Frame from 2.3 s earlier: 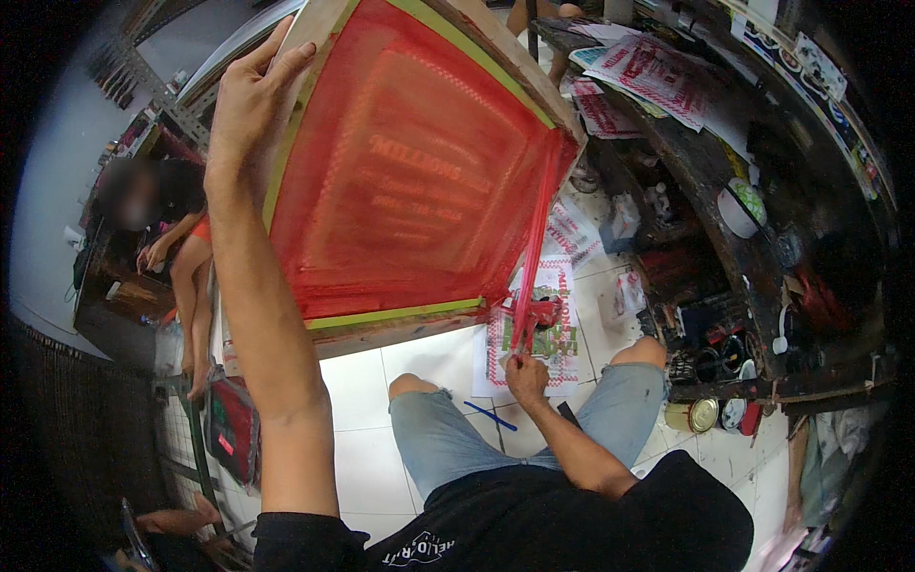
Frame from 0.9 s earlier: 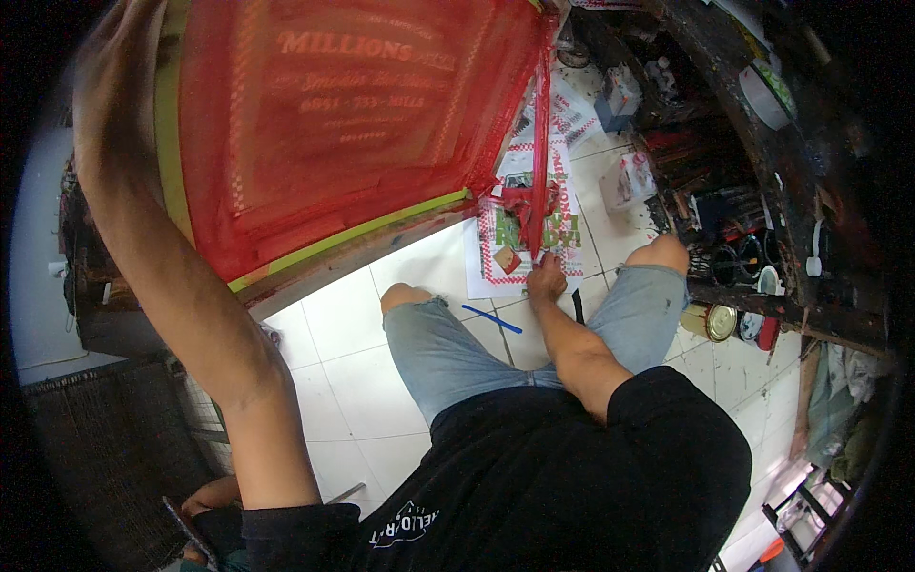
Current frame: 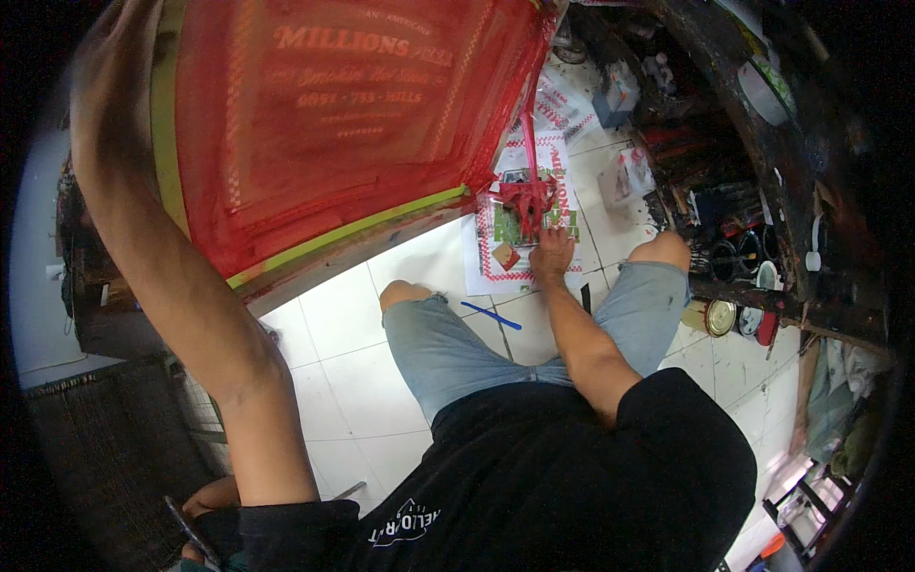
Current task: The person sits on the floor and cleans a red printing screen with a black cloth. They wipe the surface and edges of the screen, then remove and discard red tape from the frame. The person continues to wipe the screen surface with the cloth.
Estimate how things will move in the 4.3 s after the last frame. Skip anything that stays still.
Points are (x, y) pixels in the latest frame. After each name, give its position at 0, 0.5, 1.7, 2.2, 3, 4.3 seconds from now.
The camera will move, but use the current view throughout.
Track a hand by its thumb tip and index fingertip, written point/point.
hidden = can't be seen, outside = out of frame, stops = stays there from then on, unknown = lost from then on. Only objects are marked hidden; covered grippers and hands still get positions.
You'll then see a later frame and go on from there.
wood-framed red printing screen: (357, 83) (338, 93) (330, 101) (332, 101) (338, 98) (340, 99)
red-stained tape strip: (530, 150) (539, 165) (539, 174) stops
right hand: (542, 247)/(545, 232) (514, 274)/(515, 274) (502, 274)/(503, 271) (497, 272)/(498, 264) (496, 268)/(500, 252) (502, 256)/(508, 242)

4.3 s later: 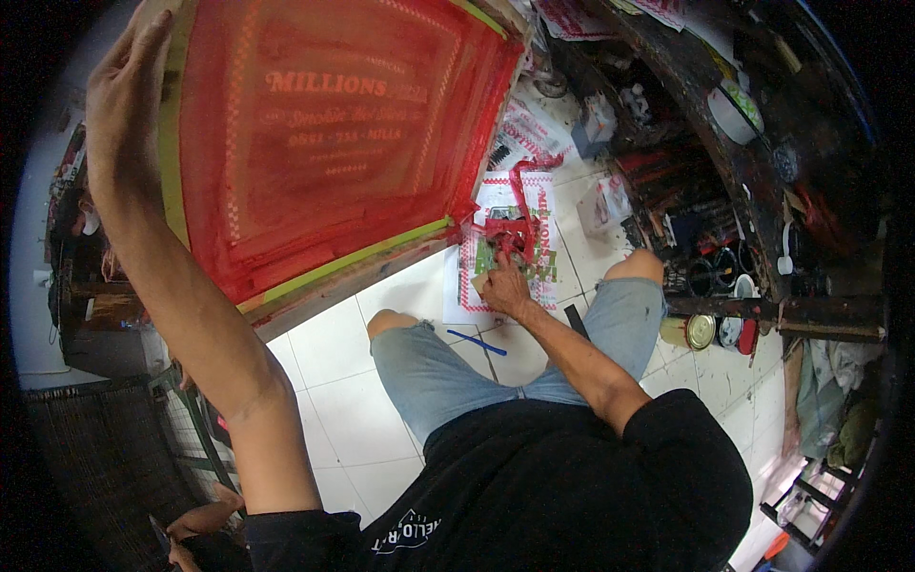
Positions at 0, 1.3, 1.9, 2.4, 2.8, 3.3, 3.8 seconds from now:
wood-framed red printing screen: (346, 126) (330, 124) (327, 130) (327, 130) (328, 126) (316, 126) (317, 128)
red-stained tape strip: hidden (496, 134) (498, 128) (504, 129) (497, 142) (484, 189) (476, 257)
left hand: (164, 19)/(162, 11) (140, 49)/(126, 43) (138, 60)/(134, 58) (142, 50)/(147, 40) (149, 33)/(158, 21) outside outside
right hand: (486, 283)/(491, 270) (534, 66)/(540, 54) (537, 52)/(541, 57) (538, 71)/(545, 69) (502, 145)/(510, 143) (482, 226)/(485, 225) (483, 289)/(479, 287)

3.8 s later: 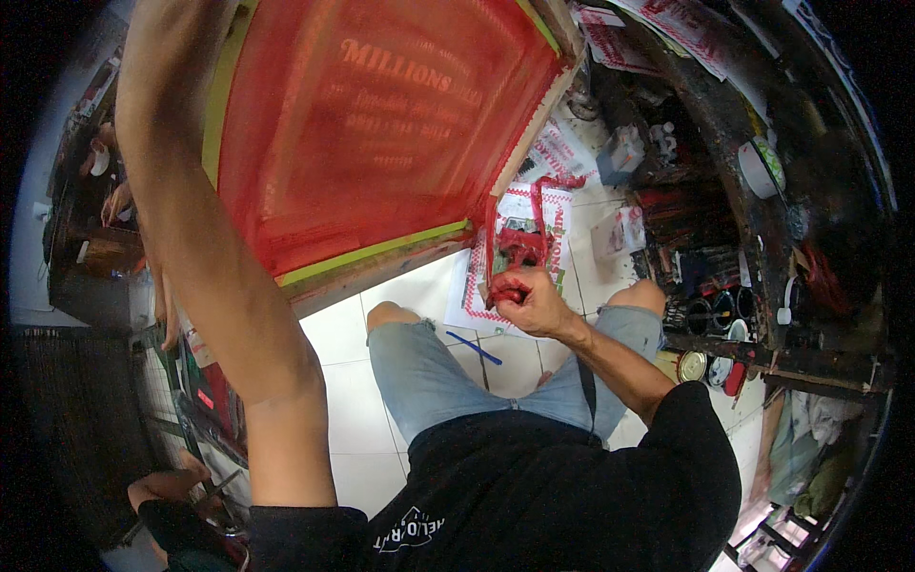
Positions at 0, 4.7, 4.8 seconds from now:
wood-framed red printing screen: (397, 107) hidden (366, 113)
red-stained tape strip: (493, 265) (504, 240) (488, 230)
right hand: (501, 298)/(497, 296) (502, 236)/(516, 234) (486, 232)/(502, 238)

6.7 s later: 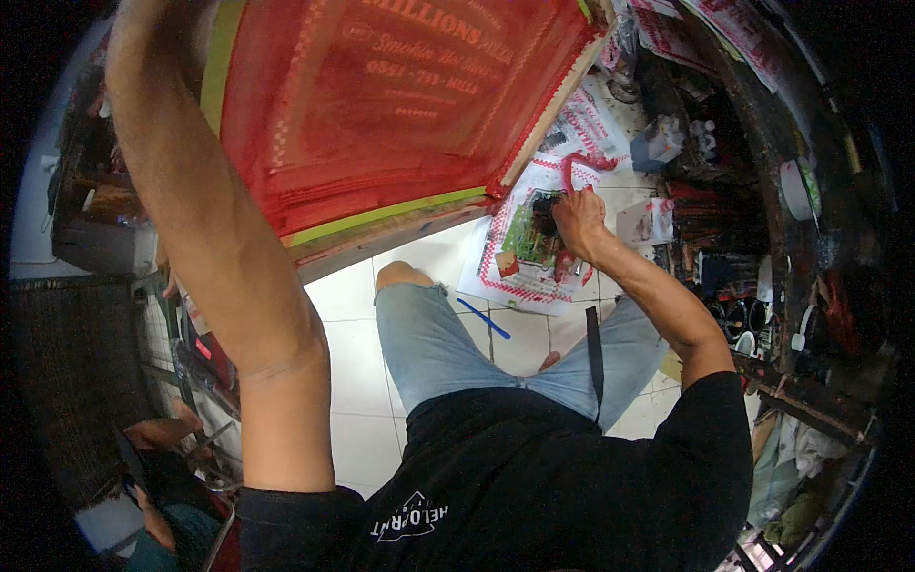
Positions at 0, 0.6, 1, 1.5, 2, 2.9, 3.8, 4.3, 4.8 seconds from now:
wood-framed red printing screen: (422, 57) (420, 54) (427, 58) (412, 58) (402, 59) (400, 67) (427, 57) hidden hidden
red-stained tape strip: (568, 257) (569, 249) (567, 251) (547, 236) (555, 247) (578, 222) stops
red-stained tape strip: (536, 114) (536, 114) (536, 114) (536, 114) (536, 114) (525, 120) (519, 156) (556, 121) (616, 49)
right hand: (576, 228)/(574, 223) (572, 232)/(572, 228) (570, 243)/(577, 233) (588, 247)/(586, 237) (538, 216)/(548, 210) (488, 189)/(490, 191) (510, 165)/(521, 167) (564, 114)/(567, 120) (670, 26)/(660, 32)

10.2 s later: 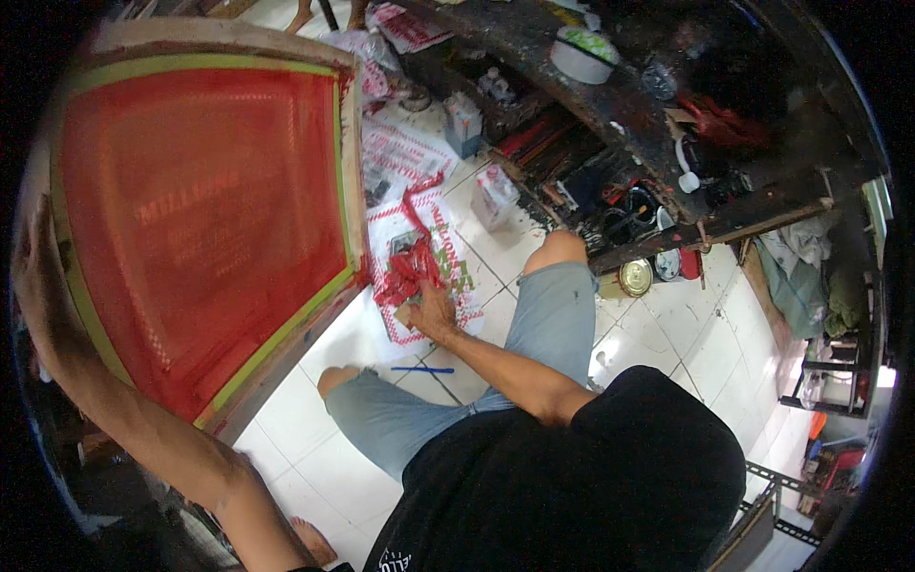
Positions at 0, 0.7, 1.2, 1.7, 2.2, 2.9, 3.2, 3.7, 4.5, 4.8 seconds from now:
wood-framed red printing screen: (207, 229) (213, 203) (224, 205) (214, 197) (212, 206) (208, 221) stops
black cloth: hidden hidden (586, 191) (482, 167) (491, 173) (501, 167) (499, 168) (494, 174) (482, 177) (488, 170)
white plastic jug with red stains: (493, 196) (493, 196) (493, 196) (493, 196) (491, 210) (444, 179) (440, 181) (434, 192) (432, 195) (436, 186)
right hand: (413, 307)/(424, 284) (469, 231)/(475, 208) (586, 200)/(593, 187) (492, 177)/(491, 159) (489, 196)/(497, 160) (494, 176)/(486, 168) (488, 177)/(480, 171) (479, 184)/(469, 181) stops

